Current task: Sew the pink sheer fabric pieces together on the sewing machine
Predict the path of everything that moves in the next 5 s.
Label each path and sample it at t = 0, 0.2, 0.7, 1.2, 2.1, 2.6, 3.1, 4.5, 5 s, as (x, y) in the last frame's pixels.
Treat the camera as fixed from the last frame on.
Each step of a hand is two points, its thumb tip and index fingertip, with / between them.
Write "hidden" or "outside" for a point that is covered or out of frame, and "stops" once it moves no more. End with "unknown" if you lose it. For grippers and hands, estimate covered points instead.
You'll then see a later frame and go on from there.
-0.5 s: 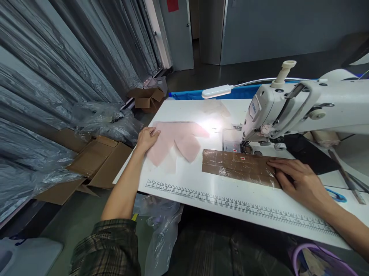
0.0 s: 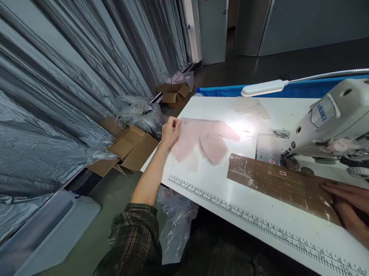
sheer pink fabric piece: (189, 137) (191, 137) (208, 154) (254, 175) (274, 181) (322, 264) (282, 186) (278, 179) (284, 179)
left hand: (179, 123)/(179, 124) (182, 120)/(182, 121) (236, 126)/(222, 135) (262, 166)/(257, 160) (240, 160)/(236, 162) outside/(368, 247) (273, 189)/(265, 187) (261, 155)/(253, 156) (261, 171)/(263, 164)

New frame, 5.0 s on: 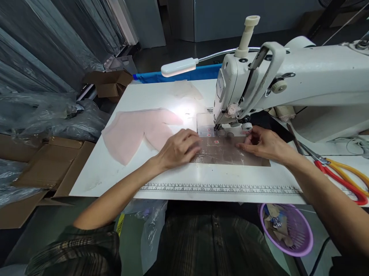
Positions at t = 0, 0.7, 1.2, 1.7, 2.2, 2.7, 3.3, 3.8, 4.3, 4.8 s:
sheer pink fabric piece: (216, 149) (195, 151) (194, 151) (197, 151) stops
pale pink sewn fabric strip: (188, 94) (188, 94) (188, 94) (195, 94) (202, 100) (207, 96) (200, 95) (201, 91) stops
left hand: (200, 148)/(201, 142) (191, 149)/(185, 126) (183, 135)/(185, 121) (211, 110)/(211, 108) (197, 88)/(193, 86) (194, 86)/(198, 86) (191, 98)/(192, 97) (179, 101)/(184, 98) (203, 188)/(205, 188) (204, 184)/(205, 183)
right hand: (236, 147)/(242, 140) (215, 146)/(211, 144) (214, 158)/(202, 154) (219, 153)/(209, 151) (220, 153)/(209, 151) (220, 156)/(209, 151) (220, 153)/(208, 150) (218, 152)/(208, 150) (219, 150)/(209, 145) (219, 149)/(210, 142)

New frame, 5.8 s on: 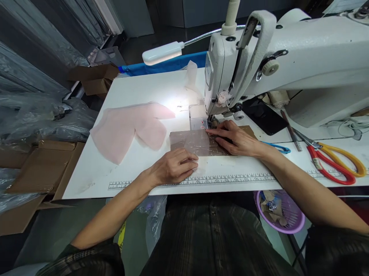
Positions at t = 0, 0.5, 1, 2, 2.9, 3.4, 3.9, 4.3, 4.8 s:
sheer pink fabric piece: (195, 143) (195, 144) (196, 144) (200, 147) (201, 145) (202, 144) (202, 144) (204, 144) (203, 140)
left hand: (194, 168)/(197, 168) (196, 169)/(198, 169) (196, 169)/(199, 168) (207, 136)/(206, 130) (206, 136)/(209, 124) (206, 135)/(209, 125) (207, 136)/(208, 124) (208, 139)/(208, 136) (207, 142)/(207, 133)
right hand: (216, 141)/(205, 132) (217, 141)/(206, 137) (218, 143)/(207, 139) (218, 144)/(207, 142) (218, 142)/(208, 139) stops

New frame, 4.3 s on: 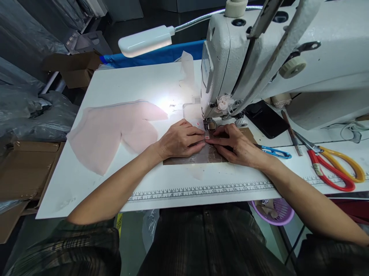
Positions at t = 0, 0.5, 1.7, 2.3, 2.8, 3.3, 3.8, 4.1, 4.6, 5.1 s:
sheer pink fabric piece: (201, 150) (199, 145) (198, 140) (198, 139) (199, 139) (199, 137) (198, 138) (198, 138) (197, 136) (196, 132)
left hand: (204, 144)/(204, 141) (203, 147)/(203, 137) (199, 158)/(197, 158) (202, 158)/(201, 157) (200, 159)/(201, 159) (201, 159)/(200, 160) (201, 160)/(200, 160) (201, 160)/(200, 161) (197, 163)/(200, 163) (199, 168)/(202, 159)
right hand: (216, 147)/(205, 143) (217, 147)/(205, 142) (222, 137)/(216, 135) (210, 155)/(206, 153) (216, 141)/(206, 135) (217, 140)/(206, 135) (218, 143)/(204, 140) (218, 142)/(205, 140) (217, 143)/(205, 140) (215, 143)/(206, 137)

